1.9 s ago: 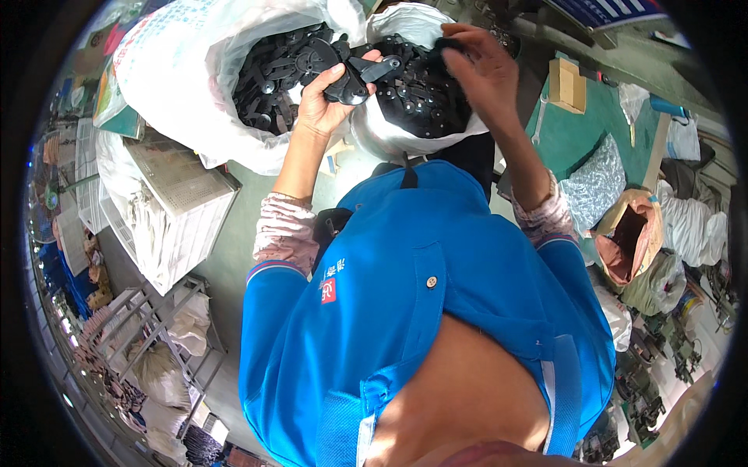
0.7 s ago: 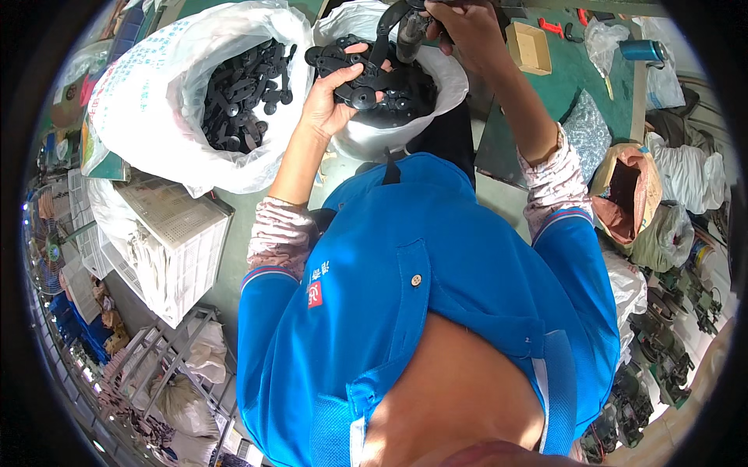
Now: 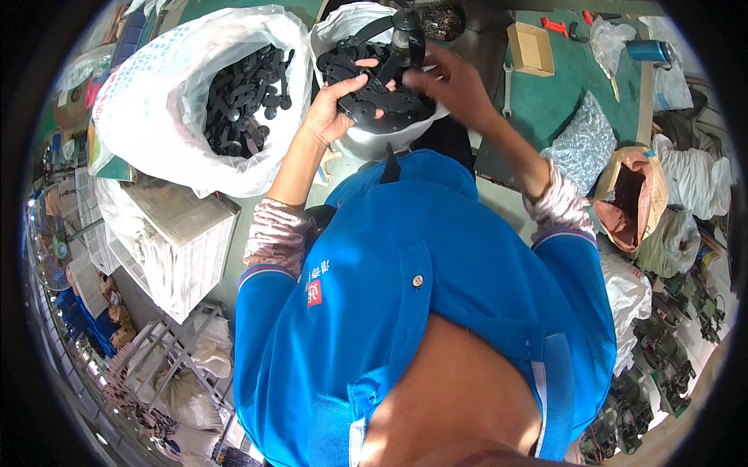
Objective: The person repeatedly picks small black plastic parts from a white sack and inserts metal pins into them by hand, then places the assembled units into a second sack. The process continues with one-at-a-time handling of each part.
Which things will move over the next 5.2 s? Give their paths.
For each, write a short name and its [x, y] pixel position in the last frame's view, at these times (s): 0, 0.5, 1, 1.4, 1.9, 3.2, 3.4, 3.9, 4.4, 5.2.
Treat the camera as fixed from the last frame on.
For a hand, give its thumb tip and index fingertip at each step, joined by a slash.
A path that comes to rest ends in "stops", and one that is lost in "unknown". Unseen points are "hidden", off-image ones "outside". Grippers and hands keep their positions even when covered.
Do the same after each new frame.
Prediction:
bunch of black plastic parts: [365, 91] [374, 117] [390, 144] [369, 128] [364, 95] [366, 122] [366, 119] [416, 137] [463, 157] [462, 163]
black plastic hinged part: hidden [401, 88] [403, 96] [418, 28] [405, 26] [392, 20] stops
black plastic hinged part: hidden hidden hidden hidden hidden [418, 72] [440, 64] [444, 113] hidden hidden
left hand: [364, 76]/[377, 61] [379, 103]/[403, 99] [400, 135]/[428, 121] [358, 105]/[386, 98] [360, 83]/[370, 81] [356, 98]/[382, 89] [351, 97]/[380, 77] [433, 123]/[439, 113] [482, 147]/[478, 145] [474, 147]/[467, 148]
right hand: [412, 75]/[411, 63] [417, 103]/[406, 76] [406, 90]/[387, 83] [431, 8]/[423, 4] [405, 62]/[403, 50] [431, 83]/[428, 59] [454, 67]/[451, 49] [447, 120]/[437, 102] [588, 200]/[584, 199] [601, 162]/[594, 158]

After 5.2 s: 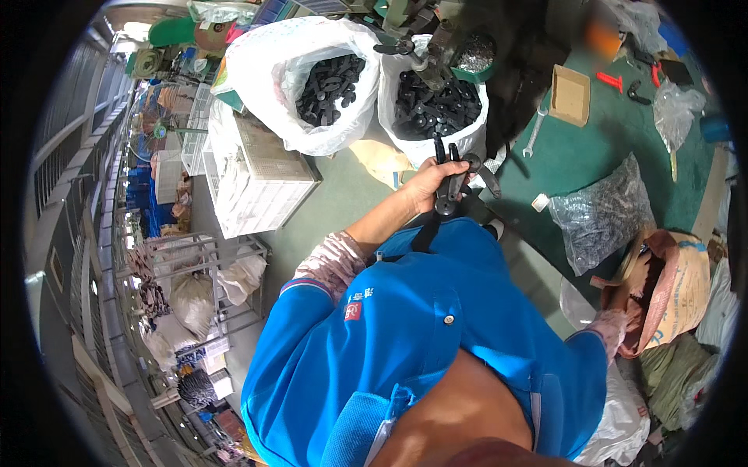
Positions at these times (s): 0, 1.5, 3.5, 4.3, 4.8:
bunch of black plastic parts: [456, 177] [236, 57] [358, 85] [368, 59] [380, 64]
black plastic hinged part: [401, 48] [401, 48] [401, 48] [409, 47] [421, 45]
left hand: [467, 165]/[468, 168] [237, 47]/[234, 43] [371, 96]/[373, 66] [365, 67]/[352, 17] [378, 71]/[366, 20]
right hand: [647, 257]/[643, 250] [654, 313]/[652, 304] [190, 4]/outside [433, 42]/[434, 41] [441, 45]/[444, 43]

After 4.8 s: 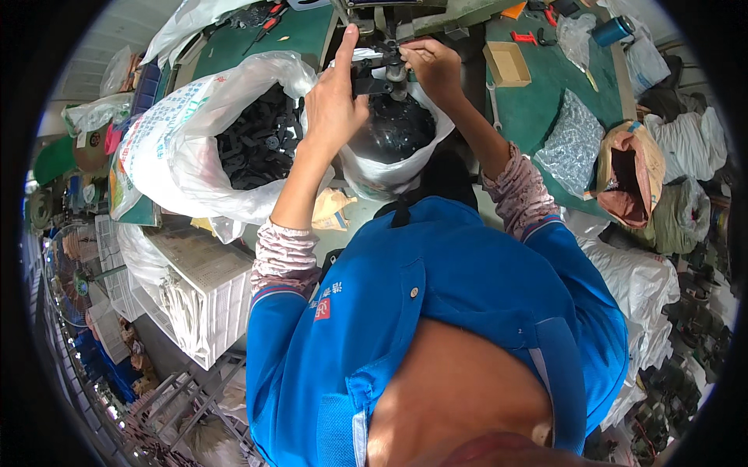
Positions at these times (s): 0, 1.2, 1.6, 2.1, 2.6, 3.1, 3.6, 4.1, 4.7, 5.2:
bunch of black plastic parts: [366, 82] [334, 110] [329, 113] [334, 114] [365, 116] [369, 126] [367, 123] [353, 113] [365, 122] hidden
black plastic hinged part: hidden [451, 87] [423, 61] [398, 61] [389, 66] hidden hidden hidden hidden hidden
black plastic hinged part: hidden hidden hidden hidden hidden [405, 111] [403, 114] [395, 68] [378, 59] hidden
left hand: [355, 94]/[349, 29] [342, 94]/[350, 93] [326, 100]/[332, 91] [337, 102]/[334, 97] [367, 102]/[364, 96] [386, 127]/[387, 120] [387, 122]/[387, 111] [345, 96]/[370, 89] [341, 102]/[365, 89] [389, 127]/[392, 95]
right hand: [403, 51]/[403, 48] [457, 84]/[450, 76] [437, 60]/[426, 54] [408, 53]/[406, 57] [405, 132]/[387, 111] [413, 99]/[403, 98] [407, 102]/[400, 91] [410, 90]/[403, 78] [420, 122]/[410, 111] [410, 108]/[398, 102]

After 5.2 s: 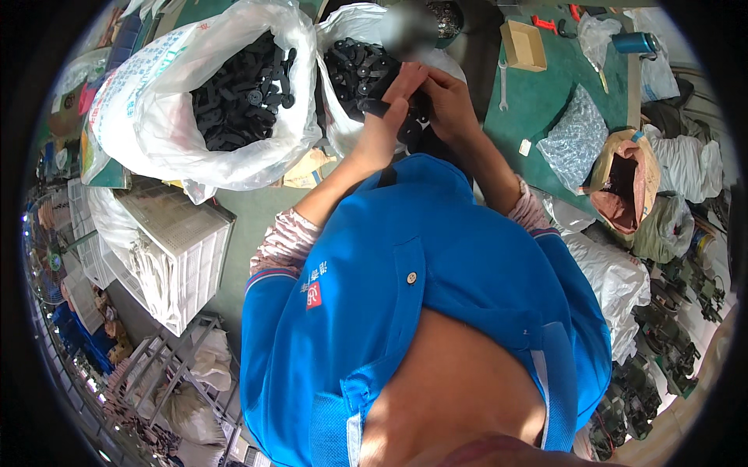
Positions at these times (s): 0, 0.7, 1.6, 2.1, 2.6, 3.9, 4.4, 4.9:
black plastic hinged part: [418, 99] [428, 24] [405, 29] [393, 33] hidden hidden hidden hidden
black plastic hinged part: [375, 107] [359, 90] hidden hidden hidden [296, 236] [303, 241] [290, 224]
left hand: [398, 93]/[404, 57] [380, 81]/[392, 78] [387, 205]/[396, 184] [395, 200]/[395, 187] [383, 185]/[389, 176] [310, 238]/[315, 242] [317, 243]/[324, 241] [297, 223]/[303, 222]
right hand: [419, 74]/[406, 65] [434, 19]/[427, 17] [432, 22]/[433, 23] [417, 19]/[417, 31] [473, 213]/[479, 217] [504, 240]/[505, 240] [504, 230]/[504, 228] [494, 233]/[497, 231]

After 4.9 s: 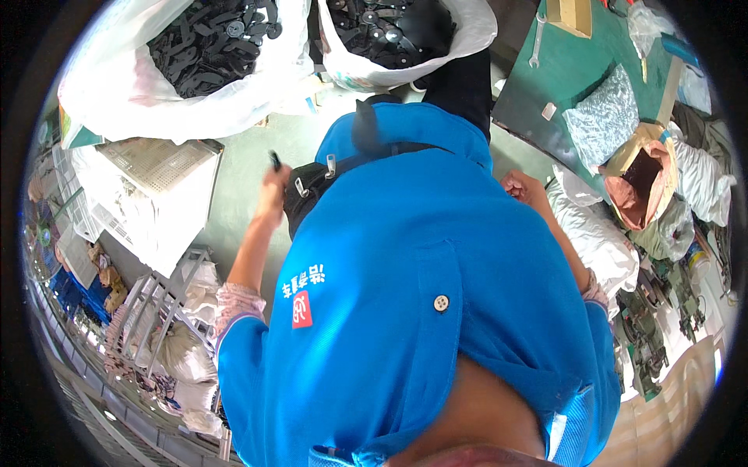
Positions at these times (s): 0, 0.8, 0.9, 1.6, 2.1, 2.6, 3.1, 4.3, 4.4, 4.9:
black plastic hinged part: [276, 162] [500, 44] [495, 49] [513, 42] [482, 68] [463, 59] [408, 22] outside outside hidden
black plastic hinged part: hidden hidden hidden hidden hidden [248, 5] [274, 14] [343, 2] outside outside
left hand: [283, 162]/[291, 159] outside outside outside outside [254, 6]/outside [286, 0]/outside outside outside [401, 11]/[398, 8]
right hand: [499, 197]/[503, 195] [500, 64]/[490, 51] [498, 68]/[488, 52] [534, 32]/[499, 12] [490, 55]/[468, 44] [467, 46]/[448, 39] [403, 23]/[397, 20] outside outside [460, 37]/[455, 12]

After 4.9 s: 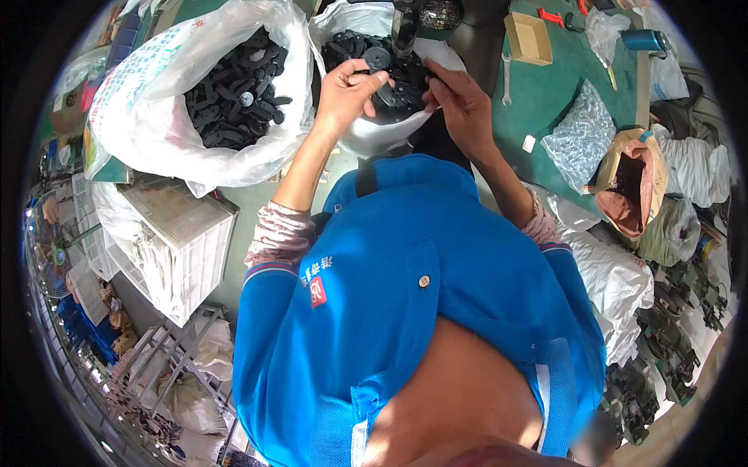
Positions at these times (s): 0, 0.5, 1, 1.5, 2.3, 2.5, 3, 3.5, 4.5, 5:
black plastic hinged part: [381, 63] [406, 46] [410, 21] [410, 15] hidden hidden hidden hidden hidden hidden
bunch of black plastic parts: hidden hidden hidden hidden hidden [249, 115] [223, 115] [252, 111] [335, 90] [354, 79]
black plastic hinged part: hidden hidden hidden hidden hidden hidden hidden hidden [381, 59] [416, 65]
left hand: [383, 75]/[381, 72] [388, 45]/[400, 54] [385, 7]/[392, 8] [258, 110]/[206, 132] [266, 120]/[237, 100] [264, 121]/[240, 101] [194, 116]/[197, 102] [232, 104]/[237, 102] [320, 88]/[342, 70] [323, 84]/[354, 54]
right hand: [432, 90]/[425, 68] [425, 59]/[423, 43] [428, 24]/[428, 30] [435, 19]/[431, 29] [390, 125]/[387, 109] [392, 126]/[389, 113] [399, 118]/[395, 109] [348, 127]/[345, 118] [385, 57]/[379, 52] [426, 60]/[407, 40]

